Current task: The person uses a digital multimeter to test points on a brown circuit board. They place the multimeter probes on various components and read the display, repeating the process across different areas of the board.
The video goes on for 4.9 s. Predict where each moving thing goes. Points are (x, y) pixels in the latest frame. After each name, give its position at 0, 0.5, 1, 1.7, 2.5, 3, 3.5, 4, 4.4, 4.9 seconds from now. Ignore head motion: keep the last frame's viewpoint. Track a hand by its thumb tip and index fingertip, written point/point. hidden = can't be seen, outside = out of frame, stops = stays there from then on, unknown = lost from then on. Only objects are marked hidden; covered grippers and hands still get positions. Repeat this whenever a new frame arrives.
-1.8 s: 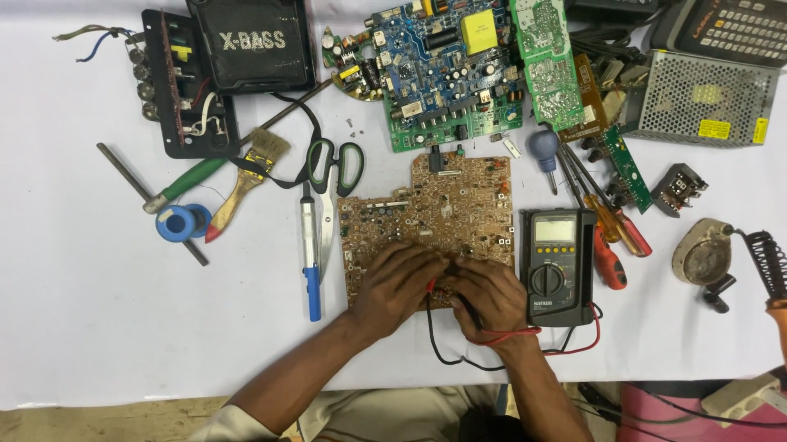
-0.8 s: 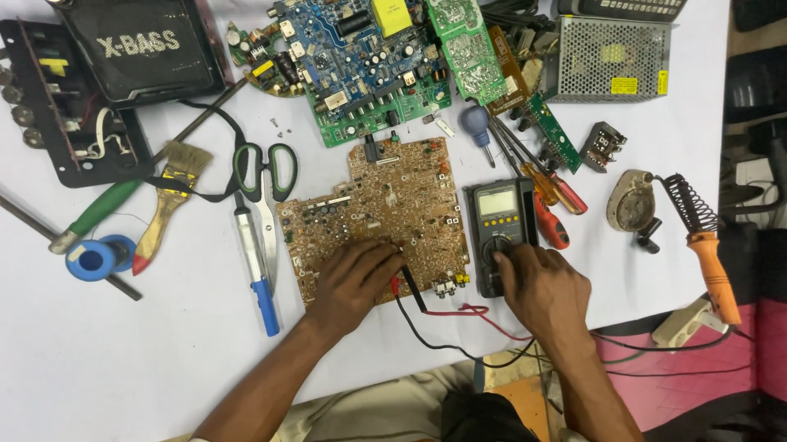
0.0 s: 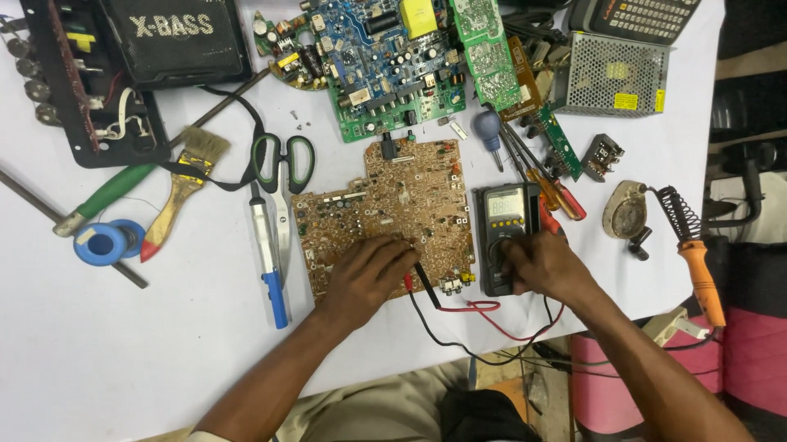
red multimeter probe: (407, 281) (408, 279) (407, 281) (399, 279) (395, 264) stops
black multimeter probe: (425, 282) (427, 280) (418, 283) (468, 258) (445, 253) stops
left hand: (411, 261)/(417, 254) (411, 259)/(419, 253) (411, 263)/(417, 257) (398, 262)/(405, 251) (401, 253)/(409, 241) (405, 255)/(412, 238) (397, 253)/(404, 234) (403, 255)/(408, 238) (407, 254)/(411, 238) (410, 254)/(415, 239)
right hand: (505, 251)/(508, 274) (513, 258)/(526, 273) (434, 288)/(428, 267) (467, 260)/(470, 250) (433, 245)/(428, 240) (430, 251)/(423, 242) stops

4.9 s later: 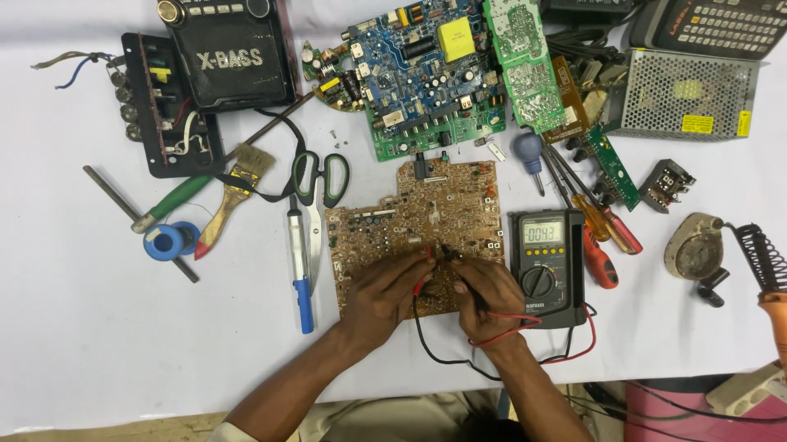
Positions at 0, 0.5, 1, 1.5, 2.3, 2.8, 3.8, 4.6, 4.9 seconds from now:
red multimeter probe: (419, 284) (405, 273) (409, 270) (407, 271) (405, 271) (407, 276) (411, 283) stops
left hand: (431, 276)/(437, 261) (412, 266)/(420, 251) (415, 264)/(424, 251) (411, 267)/(423, 253) (411, 263)/(417, 252) (413, 269)/(421, 257) (416, 273)/(425, 264) stops
right hand: (455, 278)/(450, 265) (463, 283)/(457, 268) (446, 266)/(441, 251) (452, 267)/(444, 253) (453, 269)/(445, 255) (453, 271)/(446, 256) (456, 271)/(450, 260) stops

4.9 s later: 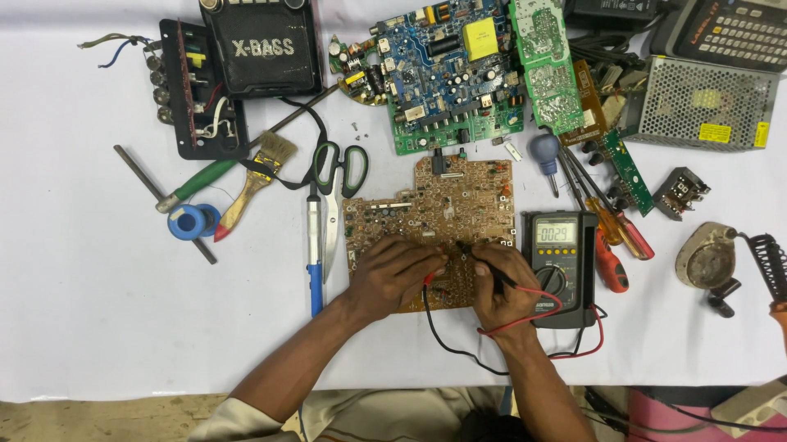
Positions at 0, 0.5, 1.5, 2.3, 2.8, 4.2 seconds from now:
black multimeter probe: (489, 268) (488, 268) (488, 266) (486, 266) (486, 267) (469, 260)
left hand: (434, 269)/(447, 261) (434, 265)/(445, 256) (432, 264)/(445, 253) (432, 263)/(444, 252) (431, 262)/(442, 252) (424, 258)/(435, 243)
right hand: (481, 263)/(473, 254) (477, 261)/(471, 250) (477, 262)/(471, 251) (478, 260)/(468, 251) (478, 261)/(469, 251) (456, 256)/(451, 241)

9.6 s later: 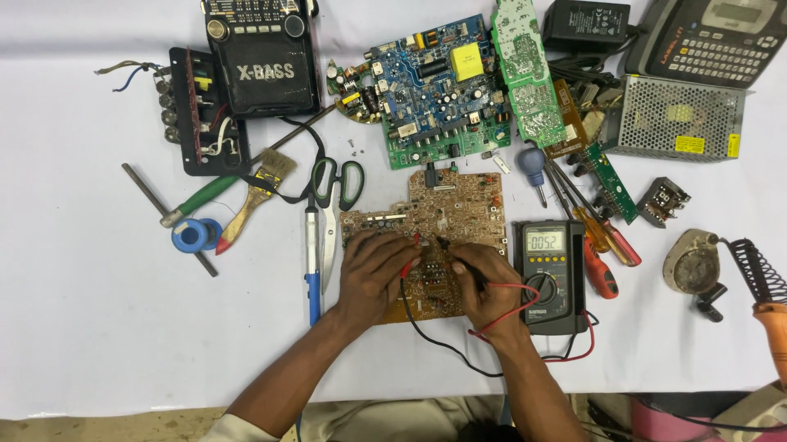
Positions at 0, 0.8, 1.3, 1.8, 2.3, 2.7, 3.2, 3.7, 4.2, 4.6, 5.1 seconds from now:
red multimeter probe: (407, 266) (407, 267) (417, 260) (424, 249) stops
black multimeter probe: (469, 265) (469, 265) (488, 235) (480, 229) stops
left hand: (411, 260)/(419, 251) (408, 260)/(420, 250) (420, 255)/(430, 244) (431, 244)/(439, 232) (432, 244)/(439, 232) (430, 242)/(440, 230) (429, 241)/(438, 229) (426, 243)/(437, 231) stops
right hand: (456, 260)/(449, 252) (457, 261)/(450, 252) (481, 232)/(469, 220) (472, 224)/(464, 214) (474, 226)/(467, 220) (473, 227)/(465, 221) (472, 227)/(465, 221) (476, 228)/(468, 221) (473, 226)/(466, 220) stops

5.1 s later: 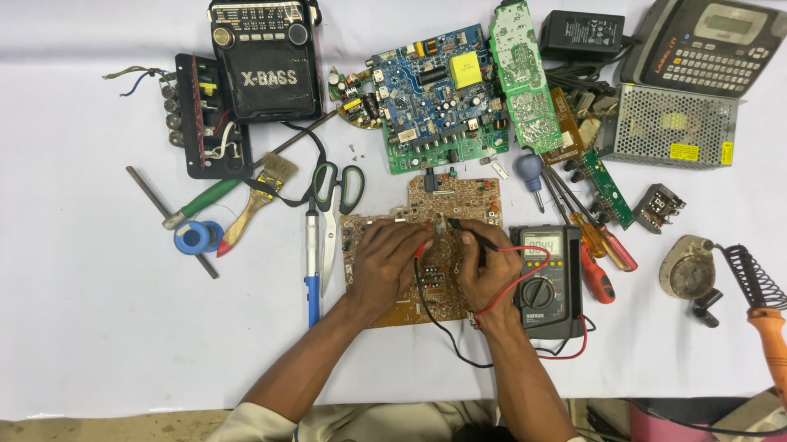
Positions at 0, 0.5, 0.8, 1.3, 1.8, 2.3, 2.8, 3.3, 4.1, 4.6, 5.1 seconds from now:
black multimeter probe: (478, 237) (476, 236) (477, 236) (478, 237) (478, 237) (484, 241) (479, 237) (478, 238) (482, 241) (475, 240) (464, 248)
right hand: (468, 231)/(460, 225) (466, 231)/(459, 225) (466, 232)/(459, 226) (467, 231)/(459, 225) (467, 229)/(459, 225) (474, 238)/(464, 230) (470, 232)/(463, 232) (468, 231)/(462, 231) (471, 234)/(466, 232) (463, 234)/(458, 232) (450, 240)/(443, 238)

